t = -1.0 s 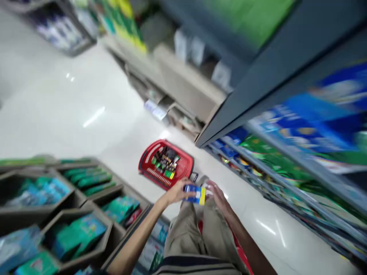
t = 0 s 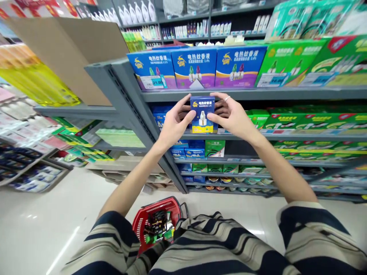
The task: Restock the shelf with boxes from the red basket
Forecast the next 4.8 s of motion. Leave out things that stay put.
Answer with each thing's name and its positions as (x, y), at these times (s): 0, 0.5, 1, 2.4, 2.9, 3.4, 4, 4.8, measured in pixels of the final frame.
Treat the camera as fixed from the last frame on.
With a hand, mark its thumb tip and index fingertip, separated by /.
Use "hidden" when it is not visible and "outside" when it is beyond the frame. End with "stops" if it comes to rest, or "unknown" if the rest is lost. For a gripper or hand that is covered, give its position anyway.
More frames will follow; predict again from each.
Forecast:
dark blue mosquito repellent box: (202, 114) (195, 119) (196, 119) hidden hidden hidden (211, 120) (211, 120)
black box with yellow stripe: hidden hidden hidden hidden (166, 224) (162, 217) (176, 200) (255, 206)
left hand: (195, 115)/(192, 96) (189, 121)/(187, 103) (191, 118)/(189, 103) unknown
right hand: (208, 120)/(209, 97) (198, 123)/(200, 105) (200, 121)/(202, 104) unknown

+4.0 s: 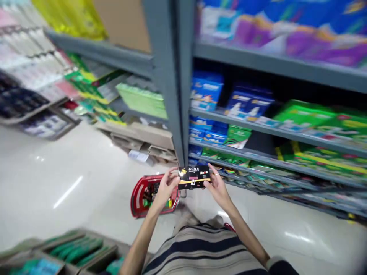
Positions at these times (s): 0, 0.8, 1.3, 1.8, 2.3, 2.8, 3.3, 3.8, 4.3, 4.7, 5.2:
black box with yellow stripe: (194, 176) (274, 202) (259, 207) (250, 197) (305, 201) outside outside (335, 212) (288, 204) (251, 212) (254, 200)
left hand: (183, 175)/(181, 168) (266, 199)/(253, 185) (253, 198)/(247, 190) (247, 188)/(239, 180) (300, 190)/(282, 178) outside/(357, 193) outside (337, 217)/(304, 197) (284, 211)/(263, 190) (249, 213)/(237, 199) (255, 199)/(242, 190)
right hand: (206, 181)/(211, 163) (293, 210)/(283, 195) (279, 220)/(270, 208) (270, 210)/(264, 199) (336, 213)/(315, 197) outside outside (364, 217)/(333, 196) (311, 208)/(293, 191) (286, 231)/(280, 222) unknown

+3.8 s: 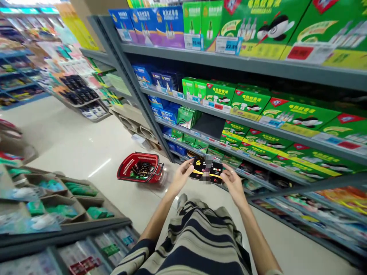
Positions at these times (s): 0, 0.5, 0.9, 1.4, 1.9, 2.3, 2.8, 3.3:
black box with yellow stripe: (207, 170) (176, 159) (169, 174) (182, 172) (198, 157) (187, 153) (187, 147) (191, 144)
left hand: (194, 165)/(194, 159) (161, 155)/(169, 150) (163, 171)/(167, 166) (179, 168)/(180, 165) (192, 153)/(194, 150) (181, 149)/(184, 144) (178, 143)/(184, 137) (184, 141)/(187, 137)
right hand: (221, 173)/(222, 165) (185, 161)/(192, 156) (192, 196)/(197, 195) unknown

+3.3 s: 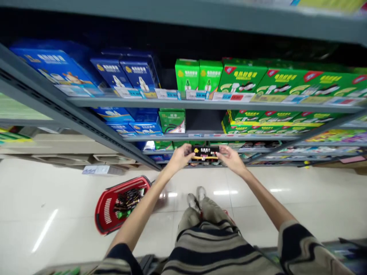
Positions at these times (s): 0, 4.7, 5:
black box with yellow stripe: hidden (117, 209) (123, 206)
left hand: (194, 154)/(193, 148) (112, 218)/(112, 219) (111, 214)/(117, 211)

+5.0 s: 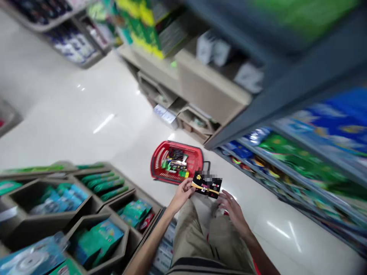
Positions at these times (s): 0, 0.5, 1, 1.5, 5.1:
black box with yellow stripe: (206, 184) outside outside outside hidden
left hand: (196, 187)/(194, 182) outside outside outside (228, 188)/(225, 189)

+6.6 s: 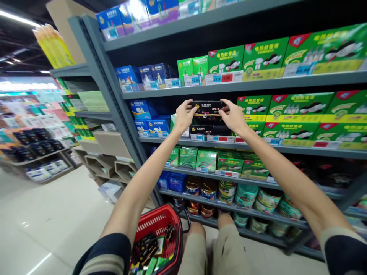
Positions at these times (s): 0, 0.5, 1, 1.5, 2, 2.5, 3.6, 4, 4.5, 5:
black box with yellow stripe: (208, 109) (207, 125) (206, 129) (202, 131) hidden hidden (204, 131) (204, 131) (204, 131) hidden
black box with yellow stripe: hidden hidden hidden hidden hidden hidden (172, 202) (202, 158) (206, 110) (206, 121)
left hand: (197, 109)/(193, 101) (197, 120)/(195, 124) (197, 122)/(195, 128) (182, 126)/(188, 131) (156, 254)/(153, 259) unknown
right hand: (220, 112)/(219, 101) (214, 121)/(213, 118) (213, 122)/(213, 130) (216, 119)/(216, 122) (226, 245)/(234, 230) (219, 237)/(228, 223) (177, 195)/(182, 181) (216, 158)/(218, 146) (219, 109)/(218, 103) (215, 120)/(213, 116)

